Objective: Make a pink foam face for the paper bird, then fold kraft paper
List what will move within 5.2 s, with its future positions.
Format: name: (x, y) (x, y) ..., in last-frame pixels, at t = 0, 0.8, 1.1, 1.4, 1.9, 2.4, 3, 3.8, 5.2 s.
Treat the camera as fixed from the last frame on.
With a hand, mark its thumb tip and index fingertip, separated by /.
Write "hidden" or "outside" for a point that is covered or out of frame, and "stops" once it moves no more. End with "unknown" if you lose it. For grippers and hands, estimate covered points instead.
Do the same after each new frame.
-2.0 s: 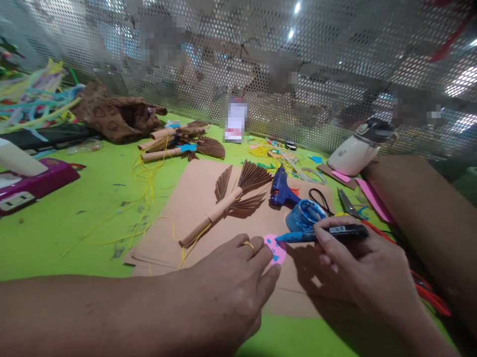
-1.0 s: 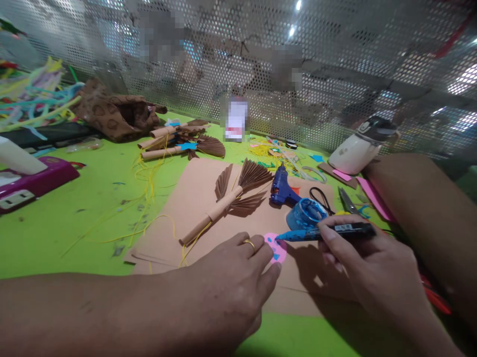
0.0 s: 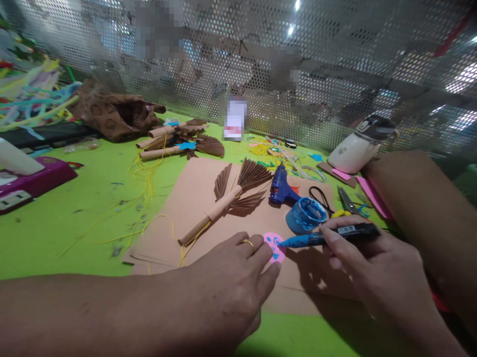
black marker with blue paint-covered tip: (329, 237) (325, 238) (330, 238) (326, 232) (325, 234) (322, 234) (323, 233) (327, 233) (369, 206)
right hand: (326, 232)/(325, 237) (321, 233)/(321, 240) (327, 231)/(327, 237) (324, 227)/(324, 233) (321, 229)/(322, 239) (320, 230)/(320, 236) (321, 229)/(320, 235) (323, 229)/(323, 239) (363, 195)/(364, 202)

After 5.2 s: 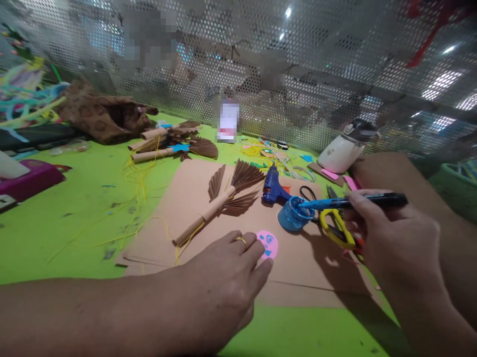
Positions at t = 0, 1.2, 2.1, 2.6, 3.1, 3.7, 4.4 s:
black marker with blue paint-covered tip: (351, 202) (315, 230) (318, 230) (313, 232) (319, 230) (320, 229) (367, 214)
right hand: (345, 193)/(347, 199) (311, 225)/(312, 233) (313, 225)/(314, 232) (307, 225)/(311, 236) (312, 223)/(315, 232) (314, 223)/(317, 230) (360, 207)/(361, 214)

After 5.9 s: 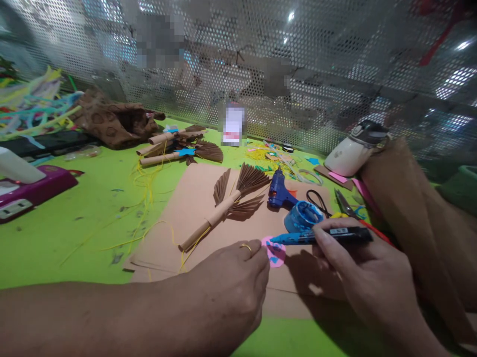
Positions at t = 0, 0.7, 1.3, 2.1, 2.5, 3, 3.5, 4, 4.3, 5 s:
black marker with blue paint-covered tip: (320, 237) (319, 236) (318, 236) (309, 236) (310, 236) (312, 235) (311, 235) (318, 235) (314, 237) (315, 237)
right hand: (317, 233)/(317, 239) (315, 233)/(315, 236) (315, 232)/(314, 237) (305, 235)/(307, 238) (307, 233)/(307, 237) (309, 235)/(309, 239) (309, 234)/(310, 238) (313, 232)/(314, 238) (310, 234)/(311, 240) (310, 234)/(311, 240)

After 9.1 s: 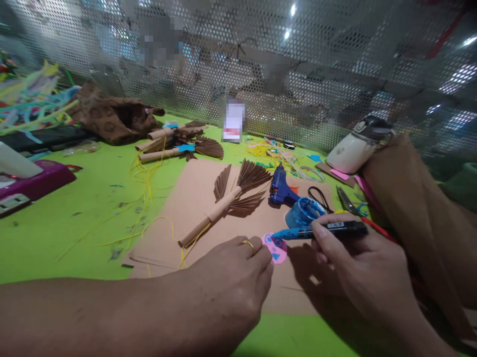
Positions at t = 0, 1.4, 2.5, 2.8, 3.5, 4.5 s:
black marker with blue paint-covered tip: (320, 232) (342, 210) (326, 238) (321, 239) (322, 241) (317, 237)
right hand: (315, 227)/(316, 233) (330, 206)/(331, 211) (319, 232)/(320, 239) (316, 234)/(316, 240) (316, 235)/(317, 241) (313, 234)/(313, 238)

